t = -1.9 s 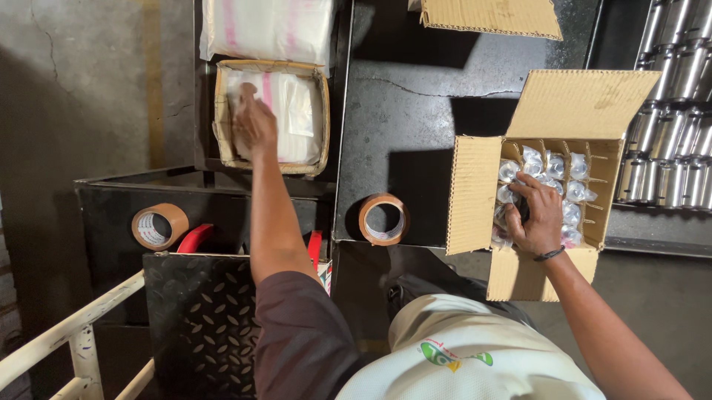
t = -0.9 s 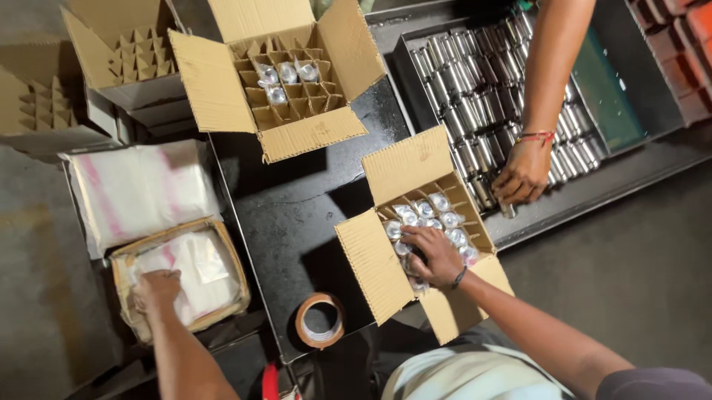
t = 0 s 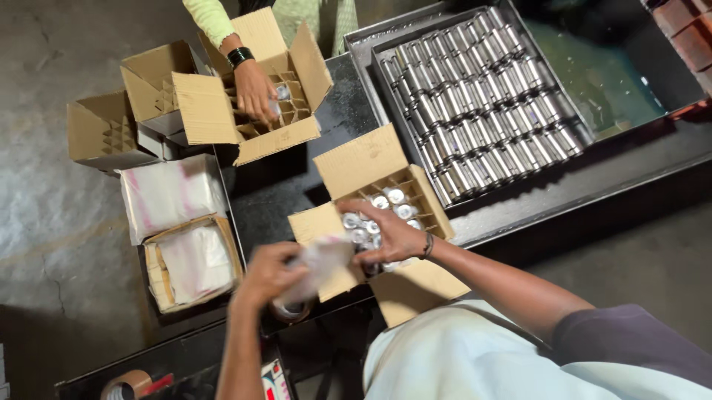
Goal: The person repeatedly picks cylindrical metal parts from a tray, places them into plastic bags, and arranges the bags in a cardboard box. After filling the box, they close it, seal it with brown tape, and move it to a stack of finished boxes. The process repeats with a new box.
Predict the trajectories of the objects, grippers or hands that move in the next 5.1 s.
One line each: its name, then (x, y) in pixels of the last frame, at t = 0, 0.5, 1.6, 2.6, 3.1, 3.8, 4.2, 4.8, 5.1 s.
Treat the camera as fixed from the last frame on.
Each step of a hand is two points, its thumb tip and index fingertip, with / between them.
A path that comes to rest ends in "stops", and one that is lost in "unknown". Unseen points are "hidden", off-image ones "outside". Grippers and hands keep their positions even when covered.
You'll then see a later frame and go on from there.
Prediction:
bundle of clear plastic bags: (317, 264) (435, 272) (428, 233) (452, 305) (418, 263) (376, 243) (392, 246) (369, 307) (374, 309)
steel cylinder: hidden hidden hidden hidden hidden (468, 188) (431, 233) (345, 214) (350, 210)
clear plastic bag: hidden hidden hidden hidden hidden (402, 238) (403, 221) (335, 214) (348, 210)
left hand: (300, 270)/(300, 257) (396, 291)/(396, 243) (421, 249)/(413, 248) (453, 252)/(452, 255) (394, 243)/(394, 234) (397, 243)/(389, 243) (409, 239)/(406, 240) (356, 276)/(358, 282) (362, 290)/(370, 275)
right hand: (362, 261)/(351, 216) (469, 263)/(431, 233) (440, 246)/(432, 225) (416, 273)/(415, 281) (422, 233)/(421, 230) (444, 209)/(455, 190) (449, 225)/(444, 227) (340, 221)/(340, 212) (344, 201)/(353, 185)

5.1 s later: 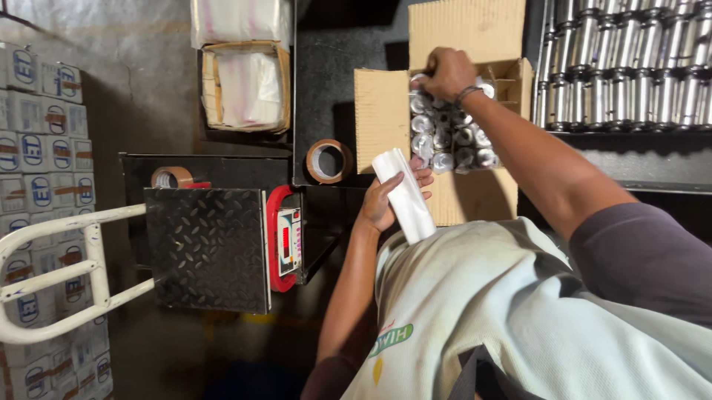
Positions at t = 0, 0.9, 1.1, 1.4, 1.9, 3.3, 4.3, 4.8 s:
bundle of clear plastic bags: (404, 197) (410, 131) (423, 138) (436, 145) (410, 191) (434, 136) (423, 181) (429, 150)
steel cylinder: hidden hidden (569, 43) (479, 144) (433, 86) (440, 81) stops
steel cylinder: hidden hidden hidden hidden hidden (529, 121) (456, 72) (458, 78)
clear plastic bag: hidden (447, 130) (462, 132) (464, 129) (424, 83) (440, 81) stops
clear plastic bag: hidden hidden hidden hidden hidden (465, 135) (455, 72) (458, 78)
left hand: (400, 173)/(414, 164) (429, 136)/(423, 137) (445, 135)/(432, 144) (464, 150)/(464, 143) (415, 156)/(414, 159) (457, 132)/(446, 138) (430, 158)/(433, 150) (460, 134)/(453, 126)
right hand: (420, 74)/(438, 58) (513, 104)/(534, 85) (548, 53)/(571, 64) (493, 147)/(489, 136) (424, 88)/(429, 75) (543, 127)/(533, 143) (449, 77)/(462, 64) (476, 146)/(485, 131)

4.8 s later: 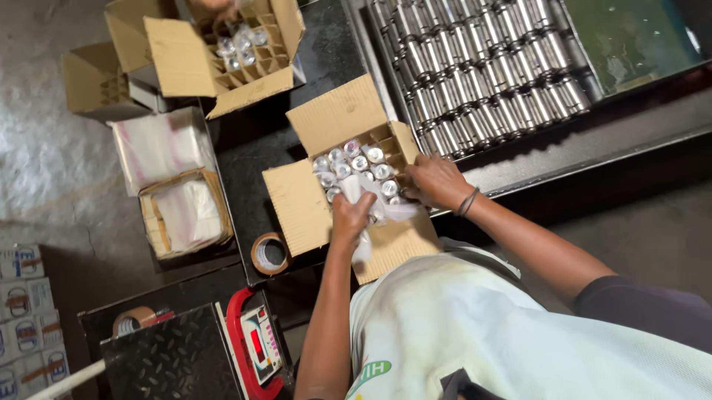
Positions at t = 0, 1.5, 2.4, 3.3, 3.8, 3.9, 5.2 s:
bundle of clear plastic bags: (356, 213) (353, 248) (352, 261) (381, 200) (358, 209) (359, 208) (367, 246)
steel cylinder: hidden hidden hidden hidden (497, 130) (497, 130) (408, 202)
clear plastic bag: (392, 207) (353, 135) (366, 144) stops
clear plastic bag: hidden hidden hidden (403, 204) (381, 210) (382, 207) (407, 204)
left hand: (375, 191)/(368, 187) (342, 213)/(345, 220) (339, 228)/(344, 232) (393, 200)/(388, 198) (371, 198)/(369, 205) (374, 196)/(372, 205) (361, 211)/(363, 222)
right hand: (391, 197)/(394, 182) (357, 144)/(363, 137) (360, 151)/(367, 140) (411, 207)/(403, 187) (476, 169)/(495, 153) (473, 159)/(491, 143) (420, 213)/(415, 199)

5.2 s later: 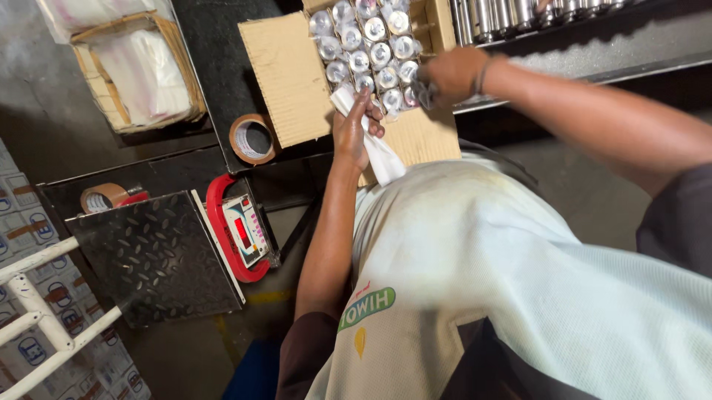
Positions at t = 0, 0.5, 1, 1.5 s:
bundle of clear plastic bags: (369, 137) (373, 130) (372, 101) (370, 85)
clear plastic bag: hidden hidden (422, 86) (411, 75)
left hand: (368, 91)/(368, 106) (375, 108)/(379, 99) (402, 81)/(390, 82) (393, 79)/(386, 85)
right hand: (437, 102)/(433, 84) (431, 94)/(437, 73) (433, 76)/(438, 62) unknown

